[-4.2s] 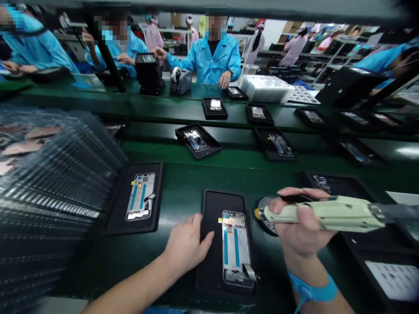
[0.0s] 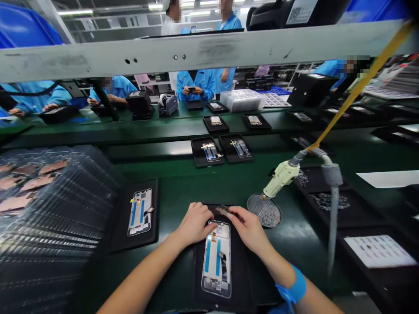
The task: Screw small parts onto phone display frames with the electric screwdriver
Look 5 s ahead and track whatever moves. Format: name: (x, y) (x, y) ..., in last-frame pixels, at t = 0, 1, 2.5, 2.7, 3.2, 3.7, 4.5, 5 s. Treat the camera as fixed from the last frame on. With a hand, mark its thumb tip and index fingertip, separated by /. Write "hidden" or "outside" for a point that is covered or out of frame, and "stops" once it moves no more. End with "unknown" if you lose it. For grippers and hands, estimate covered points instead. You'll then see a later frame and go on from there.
pale green electric screwdriver: (281, 179) (281, 179) (281, 179) (281, 179) (292, 189) (289, 188) (290, 189) (227, 196)
small copper-foil cover plate: (221, 211) (220, 224) (218, 227) (228, 221) stops
left hand: (216, 225)/(212, 223) (214, 243)/(217, 238) (215, 231)/(219, 226) (216, 245)/(219, 226) (224, 226)/(227, 215) (223, 228)/(228, 220) (224, 229)/(229, 222) (227, 236)/(230, 224)
right hand: (229, 214)/(224, 213) (228, 222)/(223, 224) (233, 252)/(220, 233) (259, 200)/(280, 182) (274, 185)/(281, 181) (272, 184)/(280, 181) (277, 183)/(285, 180) (224, 198)/(230, 189)

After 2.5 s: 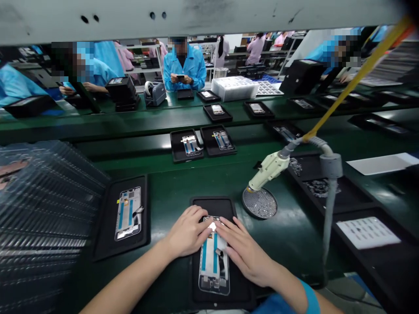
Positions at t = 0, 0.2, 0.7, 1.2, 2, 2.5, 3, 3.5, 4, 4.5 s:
pale green electric screwdriver: (269, 170) (269, 170) (290, 180) (286, 179) (289, 180) (225, 193) (224, 196) (222, 199) (246, 192) (306, 192)
black tray with phone display frame: (218, 254) (218, 254) (218, 254) (218, 254) (218, 254) (218, 254) (218, 254) (218, 254) (219, 240) (203, 220)
small copper-foil cover plate: (212, 223) (223, 216) (223, 216) (223, 216) (223, 216) (223, 216) (222, 216) (221, 216) (220, 217) (203, 196)
left hand: (209, 228)/(214, 222) (211, 242)/(213, 222) (218, 221)/(222, 210) (218, 224)/(223, 215) (219, 225)/(223, 217) (222, 232)/(224, 219) (225, 234)/(225, 221) (224, 234)/(224, 223) (226, 283)/(218, 269) (179, 259)/(179, 258)
right hand: (229, 248)/(215, 230) (254, 193)/(277, 172) (269, 176)/(277, 171) (268, 176)/(275, 171) (273, 174)/(281, 170) (218, 194)/(224, 184) (218, 196)/(223, 186) (216, 199)/(222, 189) (233, 191)/(237, 182) (282, 186)/(286, 179)

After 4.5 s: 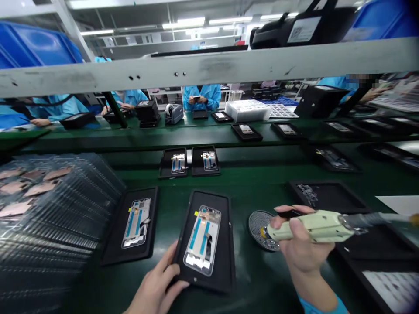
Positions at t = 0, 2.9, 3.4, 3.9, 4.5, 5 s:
pale green electric screwdriver: (313, 228) (281, 195) stops
black tray with phone display frame: (206, 240) (228, 165) stops
small copper-foil cover plate: (210, 215) outside (83, 288) (204, 304) (227, 212) (230, 213)
left hand: (180, 277)/(180, 276) outside unknown

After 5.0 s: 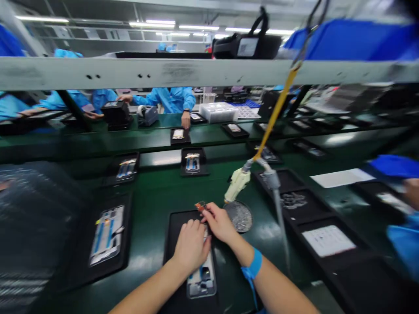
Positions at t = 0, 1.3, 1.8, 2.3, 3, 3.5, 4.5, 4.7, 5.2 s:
small copper-foil cover plate: (202, 208) (195, 210) (191, 212) (192, 214) (197, 215) (198, 223) (191, 240) (192, 239) (195, 232)
right hand: (201, 212)/(199, 213) (197, 214)/(197, 208) (194, 217)/(195, 210) (197, 218)/(196, 216) (200, 218)/(199, 220) (202, 225)/(199, 224) (210, 257)/(190, 245) (213, 264)/(189, 247) (226, 188)/(238, 175)

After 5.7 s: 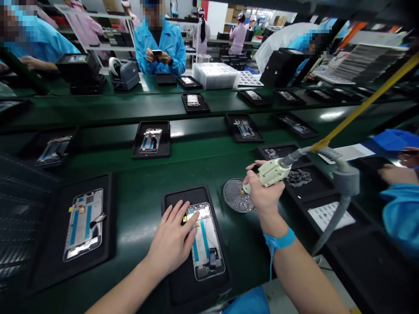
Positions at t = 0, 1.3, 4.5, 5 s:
pale green electric screwdriver: (270, 174) (208, 197) hidden (254, 162)
right hand: (249, 170)/(255, 164) (192, 196)/(197, 185) unknown

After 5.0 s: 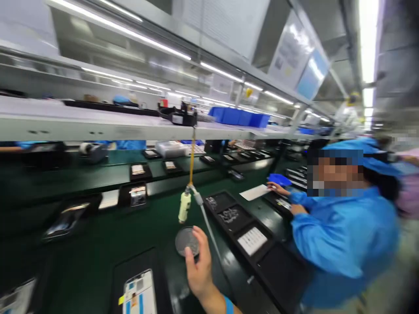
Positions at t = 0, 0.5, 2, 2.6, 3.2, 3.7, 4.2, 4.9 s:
pale green electric screwdriver: (185, 207) (185, 207) (185, 207) (185, 207) (185, 207) (192, 209) (191, 226) (190, 227)
small copper-foil cover plate: hidden outside (142, 288) (141, 287) (143, 286) (149, 278) stops
right hand: (194, 249)/(196, 233) outside (150, 281)/(141, 288) (153, 297)/(140, 289) (151, 309)/(140, 289) (185, 206)/(192, 199) (185, 227)/(189, 222) (183, 229)/(188, 224)

